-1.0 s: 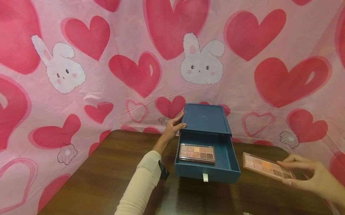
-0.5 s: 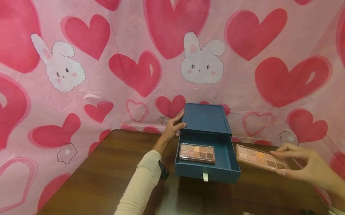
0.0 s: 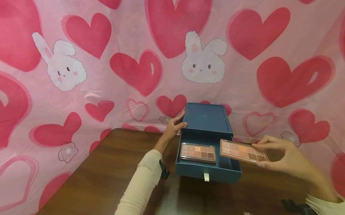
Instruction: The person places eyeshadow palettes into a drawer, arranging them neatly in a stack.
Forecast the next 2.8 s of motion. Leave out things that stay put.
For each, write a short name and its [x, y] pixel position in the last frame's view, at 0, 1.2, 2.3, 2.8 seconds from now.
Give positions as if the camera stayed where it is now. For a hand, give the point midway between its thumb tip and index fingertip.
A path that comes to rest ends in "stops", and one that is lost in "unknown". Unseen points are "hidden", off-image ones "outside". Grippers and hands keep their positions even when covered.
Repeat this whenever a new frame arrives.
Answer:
pink and brown eyeshadow palette: [244, 153] [203, 149] [199, 149] [199, 149]
right hand: [257, 158] [212, 150] [208, 153] [212, 150]

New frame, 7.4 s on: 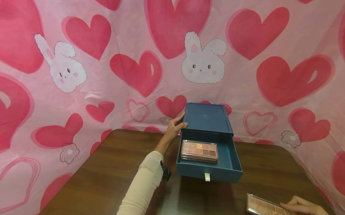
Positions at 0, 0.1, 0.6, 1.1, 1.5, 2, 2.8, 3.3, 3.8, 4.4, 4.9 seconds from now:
beige eyeshadow palette with lettered lid: [271, 209] [273, 207] [277, 194] [278, 182] [269, 170] [246, 155] [207, 146] [201, 147] [200, 147] stops
right hand: outside [293, 209] [294, 199] [295, 189] [285, 175] [258, 159] [218, 148] [210, 150] [210, 150] [223, 164] [224, 187]

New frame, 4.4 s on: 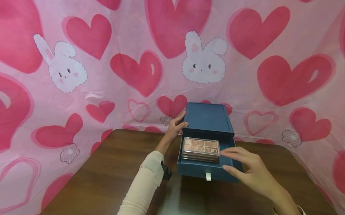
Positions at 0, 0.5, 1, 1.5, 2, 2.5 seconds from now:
blue drawer with white pull tab: [210, 158] [210, 158] [210, 158] [210, 158] [209, 155] [209, 146]
right hand: [224, 163] [226, 187] [209, 191] [202, 178] [203, 175] [201, 161]

